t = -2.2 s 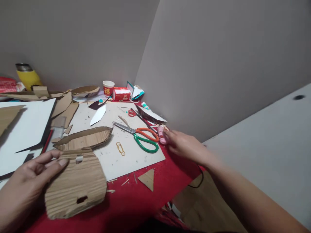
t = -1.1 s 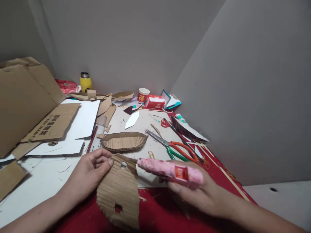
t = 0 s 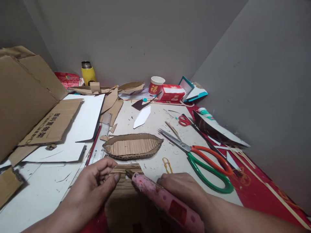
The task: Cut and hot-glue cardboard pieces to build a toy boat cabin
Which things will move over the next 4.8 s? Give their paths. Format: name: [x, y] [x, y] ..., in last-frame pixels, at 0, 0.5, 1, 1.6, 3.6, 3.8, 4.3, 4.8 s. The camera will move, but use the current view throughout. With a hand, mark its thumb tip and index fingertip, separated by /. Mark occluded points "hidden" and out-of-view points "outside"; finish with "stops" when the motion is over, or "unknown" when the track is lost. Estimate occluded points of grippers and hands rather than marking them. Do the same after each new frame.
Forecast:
pink hot glue gun: [165, 201] [163, 202] [166, 200] [170, 198] [172, 203] [169, 200] [170, 203] [168, 206]
left hand: [123, 173]/[124, 175] [124, 176]/[120, 184] [124, 174]/[122, 181] [122, 174]/[118, 181] [122, 174]/[118, 180] stops
right hand: [169, 211]/[169, 208] [167, 213]/[166, 207] [169, 208]/[166, 203] [165, 204]/[157, 196] [168, 208]/[173, 209] [170, 206]/[176, 210] [169, 209]/[171, 211] [166, 216]/[172, 213]

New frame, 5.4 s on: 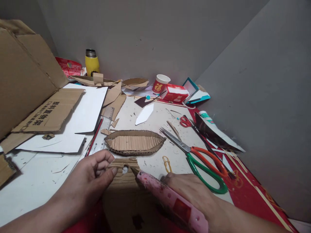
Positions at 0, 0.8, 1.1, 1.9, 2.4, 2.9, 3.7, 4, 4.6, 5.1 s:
cardboard panel with two window holes: [126, 195] [126, 195] [125, 196] [125, 189] [119, 196] [114, 215] [120, 223] [121, 219] [133, 222] [133, 226]
pink hot glue gun: [169, 199] [168, 197] [169, 202] [183, 161] [190, 174] [188, 176] stops
cardboard boat hull: [135, 142] [135, 142] [135, 142] [135, 138] [140, 144] [143, 159] stops
short wooden stick: hidden hidden hidden hidden [173, 221] hidden hidden [131, 186] [129, 182] [131, 185]
left hand: [122, 167]/[117, 172] [122, 167]/[116, 171] [121, 167]/[116, 172] [119, 163]/[113, 163] [117, 171]/[110, 174] [116, 189]/[111, 185] [121, 188]/[114, 192] [120, 185]/[113, 188] [121, 188]/[122, 191] [122, 189]/[124, 192]
right hand: [171, 203]/[158, 197] [172, 202]/[153, 193] [174, 205]/[162, 205] [182, 168]/[186, 166] [199, 192]/[194, 178] [164, 208]/[163, 214] [137, 196]/[141, 199] [135, 196]/[138, 205] [130, 186]/[133, 196] [132, 188]/[136, 197]

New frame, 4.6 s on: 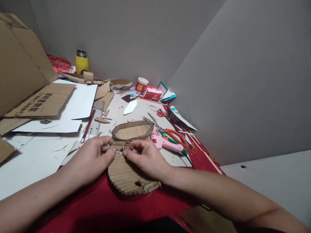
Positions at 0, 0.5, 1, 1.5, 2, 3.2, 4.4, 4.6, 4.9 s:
cardboard panel with two window holes: [128, 172] [128, 174] [130, 174] [129, 176] [131, 177] [124, 191] [123, 187] [118, 186] [107, 191]
short wooden stick: [123, 150] [125, 151] [125, 150] [126, 150] [126, 149] [124, 153] [119, 154] [117, 157] [111, 160]
left hand: [118, 150]/[119, 154] [119, 150]/[120, 154] [121, 153]/[121, 156] [122, 153]/[121, 154] [124, 151]/[120, 152] [126, 150]/[120, 155] [126, 147]/[117, 153] [125, 148]/[113, 156] [118, 151]/[107, 158]
right hand: [124, 152]/[127, 158] [126, 153]/[129, 158] [125, 153]/[130, 158] [124, 152]/[140, 154] [125, 152]/[140, 155] [122, 167]/[125, 157] [153, 165]/[155, 168] [158, 178]/[160, 180] [159, 178]/[164, 182]

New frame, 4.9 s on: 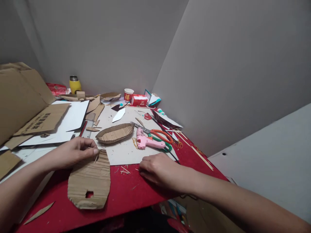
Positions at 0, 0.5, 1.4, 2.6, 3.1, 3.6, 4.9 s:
cardboard panel with two window holes: [90, 180] [95, 162] stops
pink hot glue gun: [146, 140] [144, 140] [166, 121] hidden [173, 115] [180, 122] [181, 124]
translucent glue stick: hidden hidden hidden hidden [138, 83] [213, 166] [222, 180]
short wooden stick: [96, 159] [85, 155] stops
left hand: [101, 151]/[95, 158] [82, 147]/[86, 143] [104, 117]/[101, 122] [111, 102]/[110, 99] [144, 72]/[140, 83] [242, 166]/[211, 179] [235, 161]/[209, 172]
right hand: [142, 172]/[147, 176] [154, 145]/[152, 143] [160, 129]/[155, 133] unknown

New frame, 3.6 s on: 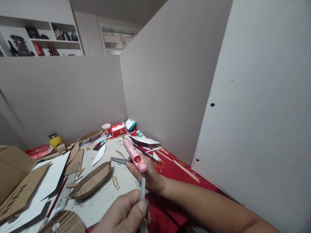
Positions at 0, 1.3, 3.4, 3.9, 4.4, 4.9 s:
pink hot glue gun: [135, 155] [136, 157] [138, 154] [138, 151] [138, 152] [138, 148]
translucent glue stick: [142, 204] [156, 217] [145, 206] [142, 206] [142, 208] [137, 204]
left hand: [154, 199]/[150, 218] [155, 192]/[154, 208] [154, 193]/[152, 206] [151, 188]/[147, 202] [150, 193]/[148, 209] [142, 180]/[144, 195]
right hand: [128, 163]/[129, 164] [132, 161]/[134, 162] [135, 159]/[136, 156] [135, 157]/[137, 156] [136, 157]/[136, 154] [136, 156]/[138, 156]

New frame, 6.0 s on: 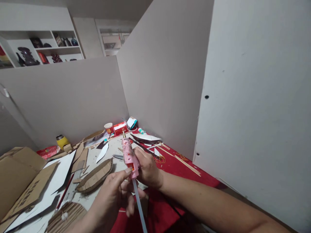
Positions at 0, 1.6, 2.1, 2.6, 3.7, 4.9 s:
cardboard panel with two window holes: [67, 220] [69, 232] [79, 225] [79, 228] [82, 231] [79, 228]
pink hot glue gun: [130, 159] [99, 204] [101, 201] [102, 198] [109, 205] [112, 211]
translucent glue stick: [139, 206] [120, 196] [117, 192] [115, 188] [125, 197] [128, 208]
short wooden stick: [65, 216] [79, 214] [87, 212] [88, 214] [89, 215] [86, 214]
left hand: [133, 167]/[138, 182] [82, 213]/[81, 219] [86, 213]/[87, 219] [88, 216]/[88, 222] [86, 223]/[86, 228] [86, 219]/[87, 222]
right hand: [127, 164]/[132, 164] [88, 217]/[93, 215] unknown

